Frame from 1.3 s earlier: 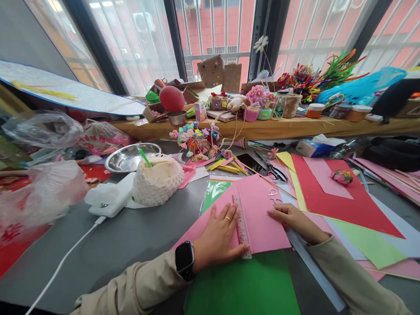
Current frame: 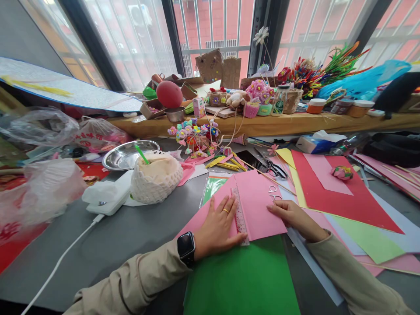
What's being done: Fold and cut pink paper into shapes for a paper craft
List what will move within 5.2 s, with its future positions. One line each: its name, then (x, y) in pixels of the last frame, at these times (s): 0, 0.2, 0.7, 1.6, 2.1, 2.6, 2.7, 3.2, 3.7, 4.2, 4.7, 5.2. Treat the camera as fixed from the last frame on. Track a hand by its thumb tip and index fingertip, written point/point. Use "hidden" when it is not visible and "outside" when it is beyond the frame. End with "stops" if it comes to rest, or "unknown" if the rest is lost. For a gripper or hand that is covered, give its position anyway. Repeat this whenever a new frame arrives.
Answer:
folded pink paper triangle: (215, 209) (216, 209) (215, 209) (215, 208) (215, 209) (214, 210) (215, 209) (214, 209) (208, 213) (207, 213) (207, 214) (199, 221)
pink rectangular paper strip: (259, 205) (259, 204) (258, 204) (259, 204) (258, 204) (258, 203) (257, 201) (246, 203) (230, 193) (225, 193) (231, 194) (219, 204)
small clear patterned ruler: (240, 216) hidden hidden (240, 216) hidden hidden hidden (241, 218) (241, 225) (241, 224) (241, 223) (234, 202)
right hand: (267, 206)/(279, 216) (266, 206)/(278, 216) (267, 206)/(279, 216) (268, 206)/(278, 216) (267, 206)/(279, 216) (264, 208)/(279, 216) (262, 207)/(277, 215) (254, 207)/(259, 214) (248, 222)/(247, 223) (246, 221)/(243, 226) (264, 230)/(260, 240) (253, 240)/(250, 254)

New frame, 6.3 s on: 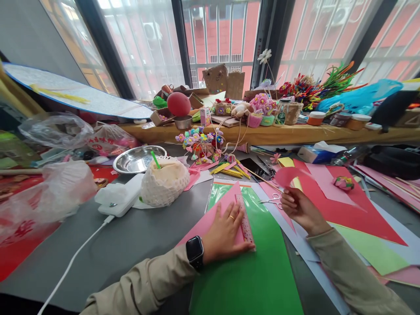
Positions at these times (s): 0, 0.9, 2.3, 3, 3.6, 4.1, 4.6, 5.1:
folded pink paper triangle: (223, 214) (225, 215) (232, 226) (231, 240) (232, 241) (232, 244) (232, 228) (235, 239)
small clear patterned ruler: (245, 224) (249, 228) (219, 182) stops
small pink-handled scissors: (273, 200) (273, 200) (276, 196) (274, 198) (271, 200) (273, 200) (271, 195) (264, 220)
left hand: (254, 248)/(247, 209) (255, 262)/(249, 211) (225, 222)/(217, 206) (231, 228)/(224, 209) (236, 229)/(228, 206) (238, 230)/(227, 208) (232, 202)/(231, 200) (233, 207)/(235, 202)

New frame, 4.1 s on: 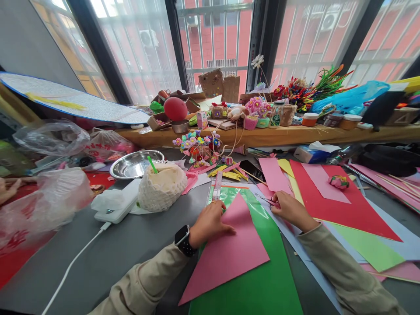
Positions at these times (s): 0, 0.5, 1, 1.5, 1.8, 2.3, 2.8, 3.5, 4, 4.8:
folded pink paper triangle: (231, 248) (230, 231) (234, 243) (235, 244) (235, 244) (235, 245) (236, 245) (233, 244) (234, 248) (234, 251)
small pink-handled scissors: (270, 202) (267, 197) (261, 222) stops
left hand: (237, 234)/(226, 212) (230, 205)/(229, 203) (231, 210)/(234, 205) (232, 211)/(235, 205) (232, 210)/(234, 205) (232, 210)/(233, 206) (232, 211)/(234, 207) (234, 214)/(228, 223) (234, 217)/(230, 224) (237, 219)/(232, 226)
right hand: (275, 206)/(275, 204) (263, 203)/(270, 212) (265, 230)/(266, 237) (265, 229)/(266, 238) (265, 228)/(264, 238) (264, 227)/(261, 237) (265, 227)/(264, 238) (261, 225)/(260, 237) (263, 228)/(261, 240) (262, 230)/(257, 240)

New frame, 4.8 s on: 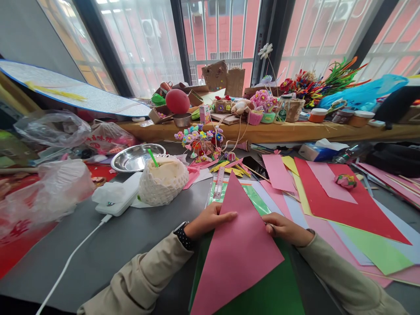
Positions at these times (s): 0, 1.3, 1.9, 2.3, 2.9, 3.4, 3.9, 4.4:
folded pink paper triangle: (236, 248) (238, 255) (238, 255) (238, 255) (239, 256) stops
left hand: (239, 216)/(234, 222) (239, 220)/(239, 226) (240, 221)/(238, 228) (240, 222)/(238, 229) (241, 223)/(236, 232) (240, 223)/(236, 232) (241, 225)/(238, 232) (242, 227)/(238, 233)
right hand: (265, 228)/(259, 238) (268, 229)/(272, 237) (269, 229)/(274, 237) (267, 227)/(274, 236) (269, 229)/(274, 237) (268, 228)/(273, 237) (266, 227)/(271, 237) (274, 227)/(271, 238)

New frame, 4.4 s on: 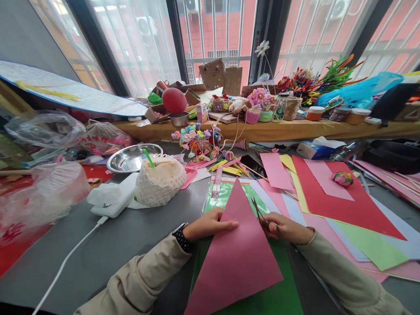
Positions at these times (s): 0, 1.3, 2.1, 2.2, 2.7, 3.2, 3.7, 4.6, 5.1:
folded pink paper triangle: (236, 258) (240, 260) (240, 263) (240, 266) (241, 268) stops
small pink-handled scissors: (261, 216) (261, 225) (260, 227) stops
left hand: (240, 226)/(236, 232) (241, 232)/(244, 231) (241, 219)/(244, 226) (241, 221)/(244, 227) (241, 222)/(243, 229) stops
right hand: (272, 226)/(268, 236) (263, 233)/(262, 242) (260, 236)/(262, 245) (261, 238)/(262, 246) stops

